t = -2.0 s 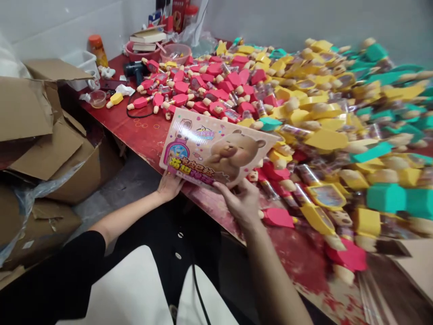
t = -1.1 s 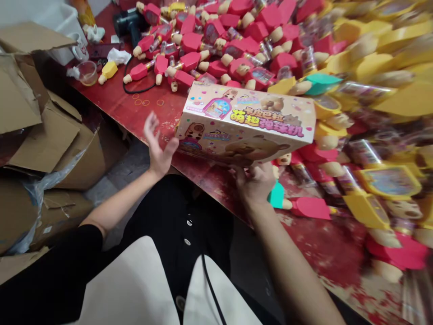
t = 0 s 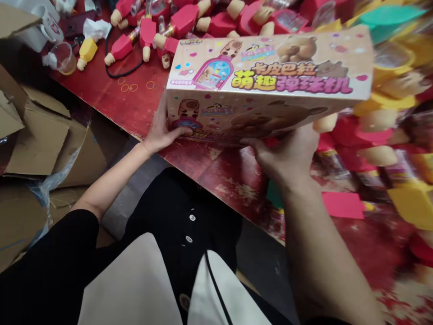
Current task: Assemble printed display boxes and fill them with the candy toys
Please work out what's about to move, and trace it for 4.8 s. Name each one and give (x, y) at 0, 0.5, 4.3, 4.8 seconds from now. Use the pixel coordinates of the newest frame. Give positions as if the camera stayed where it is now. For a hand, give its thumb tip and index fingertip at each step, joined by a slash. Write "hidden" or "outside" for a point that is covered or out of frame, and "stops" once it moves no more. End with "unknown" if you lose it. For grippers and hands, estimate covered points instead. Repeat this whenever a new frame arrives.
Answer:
filled printed display box: (264, 86) (193, 85) hidden hidden
left hand: (187, 129)/(176, 98) (183, 132)/(170, 106) outside unknown
right hand: (240, 141)/(263, 132) (227, 137)/(247, 101) unknown

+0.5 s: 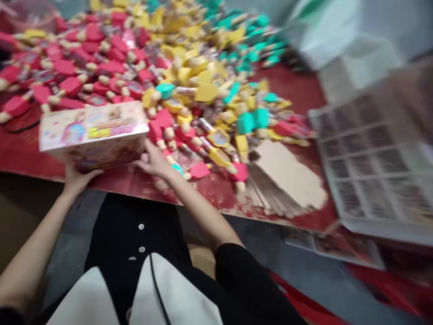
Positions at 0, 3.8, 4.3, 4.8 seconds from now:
filled printed display box: (96, 135) (332, 93) (345, 81) (345, 81)
left hand: (108, 165)/(92, 149) (281, 107)/(276, 89) (306, 131)/(295, 120) (268, 125)/(262, 115)
right hand: (136, 159)/(138, 136) (330, 121)/(333, 121) (363, 177)/(336, 184) (336, 139)/(319, 145)

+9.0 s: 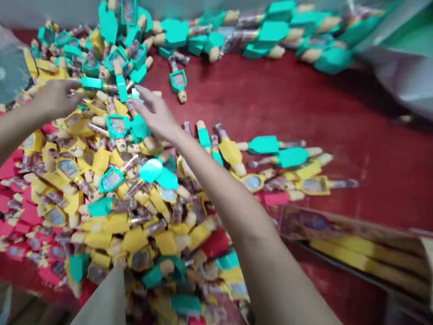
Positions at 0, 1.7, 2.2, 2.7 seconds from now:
pile of colorful candy toys: (122, 162) (128, 211) (121, 179) (65, 195)
left hand: (84, 100)/(72, 83) (124, 302)/(103, 285) (120, 289)/(98, 261) (133, 281)/(133, 252)
right hand: (137, 101)/(136, 90) (174, 281)/(196, 265) (207, 273)/(214, 249) unknown

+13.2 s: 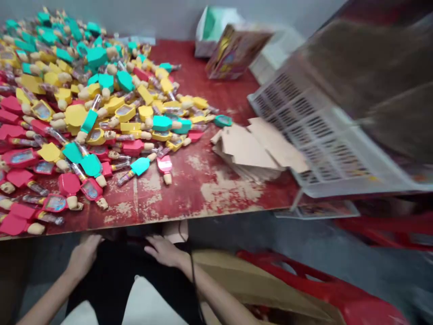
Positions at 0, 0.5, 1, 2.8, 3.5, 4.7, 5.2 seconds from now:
printed box blank with white flaps: hidden hidden hidden hidden (188, 230) (161, 221) (166, 223)
right hand: (145, 253)/(143, 242) outside unknown

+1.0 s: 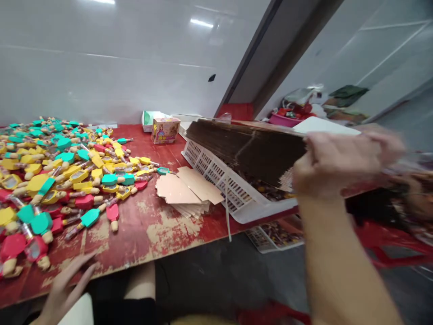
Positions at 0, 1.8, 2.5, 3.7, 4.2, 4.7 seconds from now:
printed box blank with white flaps: (321, 128) hidden (53, 248) (91, 268) (98, 270) (103, 276)

